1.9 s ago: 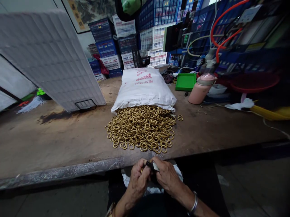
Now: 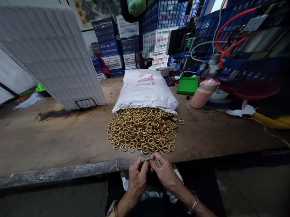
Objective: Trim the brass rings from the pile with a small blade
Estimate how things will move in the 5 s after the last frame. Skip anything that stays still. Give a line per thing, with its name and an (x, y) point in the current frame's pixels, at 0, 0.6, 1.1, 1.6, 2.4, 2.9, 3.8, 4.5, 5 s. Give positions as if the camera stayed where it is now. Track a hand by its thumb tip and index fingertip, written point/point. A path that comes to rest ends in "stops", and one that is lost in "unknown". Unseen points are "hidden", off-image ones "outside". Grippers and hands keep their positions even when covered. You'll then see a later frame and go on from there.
small blade with white handle: (158, 162) (154, 162) (156, 161) (150, 167) (145, 154) (145, 150) (150, 152) (150, 155) (145, 162)
brass ring: (148, 159) (147, 163) (147, 163) (144, 164) (141, 170) (138, 172) hidden hidden hidden
left hand: (148, 161)/(149, 169) (148, 167)/(150, 172) (146, 163)/(145, 169) (146, 164)/(144, 168) (141, 169)/(143, 176) (135, 160)/(138, 167) (141, 158)/(145, 163) (141, 159)/(141, 167) (141, 160)/(140, 166)
right hand: (150, 160)/(151, 163) (148, 160)/(151, 168) (149, 158)/(151, 167) (154, 170)/(149, 170) (152, 156)/(147, 150) (151, 152)/(146, 149) (143, 153)/(144, 161) (144, 154)/(145, 161) (152, 166)/(145, 162)

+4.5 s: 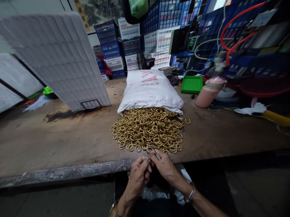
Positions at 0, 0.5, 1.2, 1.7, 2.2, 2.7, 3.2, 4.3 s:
small blade with white handle: (157, 155) (152, 162) (147, 152) (153, 155) (154, 157) (155, 155) (154, 156) (149, 160)
brass ring: (149, 158) (148, 160) (141, 168) hidden hidden hidden hidden hidden
left hand: (148, 159)/(149, 166) (149, 159)/(147, 166) (140, 161)/(143, 161) (141, 156)/(142, 155) (146, 157)/(146, 163) (146, 157)/(147, 164) (147, 157)/(147, 165) (144, 160)/(142, 166)
right hand: (151, 153)/(153, 160) (159, 166)/(152, 162) (152, 154)/(150, 147) (154, 158)/(149, 155) (147, 155)/(150, 162) (148, 154)/(150, 163) (147, 155)/(148, 162) (154, 165)/(147, 163)

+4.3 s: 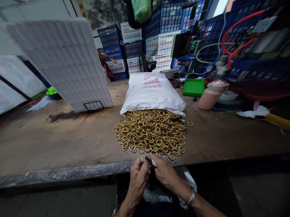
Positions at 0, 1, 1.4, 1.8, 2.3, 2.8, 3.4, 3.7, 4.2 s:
small blade with white handle: (152, 162) (156, 154) (160, 134) (156, 133) (158, 154) (156, 158) (156, 158) (151, 163) (153, 158)
brass ring: (149, 160) (142, 164) (143, 166) (143, 169) hidden hidden hidden hidden hidden
brass ring: hidden hidden hidden hidden (149, 157) (148, 159) (150, 161) stops
left hand: (148, 161)/(146, 168) (143, 159)/(144, 161) (142, 158)/(145, 160) (143, 158)/(146, 166) (145, 155)/(147, 155) (150, 161)/(150, 166) (146, 159)/(147, 167) (148, 161)/(148, 168) (149, 163)/(148, 172)
right hand: (158, 167)/(151, 165) (158, 156)/(154, 156) (160, 135)/(159, 132) (160, 135)/(157, 134) (151, 153)/(154, 160) (149, 156)/(154, 163) (154, 159)/(154, 165) (157, 169)/(151, 166) (157, 162)/(153, 162)

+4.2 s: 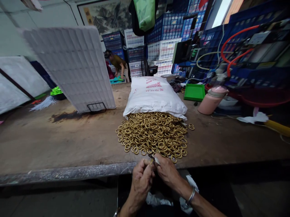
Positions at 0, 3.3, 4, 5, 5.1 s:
small blade with white handle: (155, 160) (195, 130) (164, 147) (175, 147) (173, 149)
brass ring: (191, 127) (194, 133) hidden hidden hidden
left hand: (153, 164)/(151, 173) (162, 188)/(161, 192) (150, 153)/(150, 150) (155, 151)/(157, 147) (155, 148)/(156, 145)
right hand: (159, 164)/(155, 164) (193, 132)/(195, 133) (159, 145)/(160, 148) (167, 146)/(168, 149) (165, 147)/(167, 151)

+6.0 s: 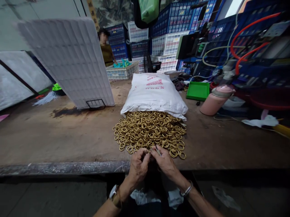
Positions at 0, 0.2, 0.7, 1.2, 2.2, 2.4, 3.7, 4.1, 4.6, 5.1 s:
small blade with white handle: (158, 151) (157, 150) (152, 156) (149, 150) (147, 159) (147, 160) (143, 163) (164, 154) (163, 166) (160, 160)
brass ring: (150, 151) (149, 152) (145, 153) (141, 156) hidden hidden hidden hidden hidden hidden
brass ring: hidden hidden hidden hidden (138, 162) (138, 164) (136, 162) (133, 167) (137, 175) hidden
brass ring: hidden hidden hidden hidden hidden hidden hidden (160, 167) (161, 169) (152, 164)
left hand: (149, 154)/(152, 157) (149, 151)/(149, 157) (145, 151)/(145, 156) (145, 160)/(144, 166) (134, 160)/(135, 160) (136, 161)/(137, 165) (135, 163)/(135, 167) (134, 168)/(135, 172) (137, 167)/(140, 165) (145, 166)/(144, 162)
right hand: (151, 149)/(151, 154) (150, 148)/(151, 154) (155, 160)/(148, 158) (154, 156)/(150, 156) (140, 157)/(140, 161) (139, 157)/(141, 163) (147, 169)/(142, 169) (162, 157)/(159, 156) (166, 168)/(162, 165) (155, 161)/(155, 164)

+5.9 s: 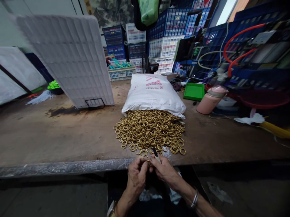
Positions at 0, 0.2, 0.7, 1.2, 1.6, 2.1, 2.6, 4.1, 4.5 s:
small blade with white handle: (156, 154) (155, 156) (157, 155) (151, 164) (152, 163) (161, 154) (161, 154) (158, 147) (162, 149)
brass ring: (148, 159) (148, 160) (148, 162) (146, 162) (146, 162) (143, 171) (141, 173) (144, 172) (145, 171)
left hand: (148, 162)/(150, 164) (149, 162)/(150, 167) (145, 159)/(147, 168) (146, 161)/(145, 168) (147, 163)/(148, 172) (143, 161)/(146, 167) (142, 161)/(147, 161) (146, 161)/(148, 169) (148, 159)/(149, 164)
right hand: (150, 155)/(150, 163) (149, 156)/(151, 163) (150, 155)/(151, 163) (156, 170)/(148, 166) (160, 165)/(153, 162) (162, 156)/(160, 153) (163, 154)/(160, 154) (161, 149)/(160, 148) (162, 151)/(159, 152)

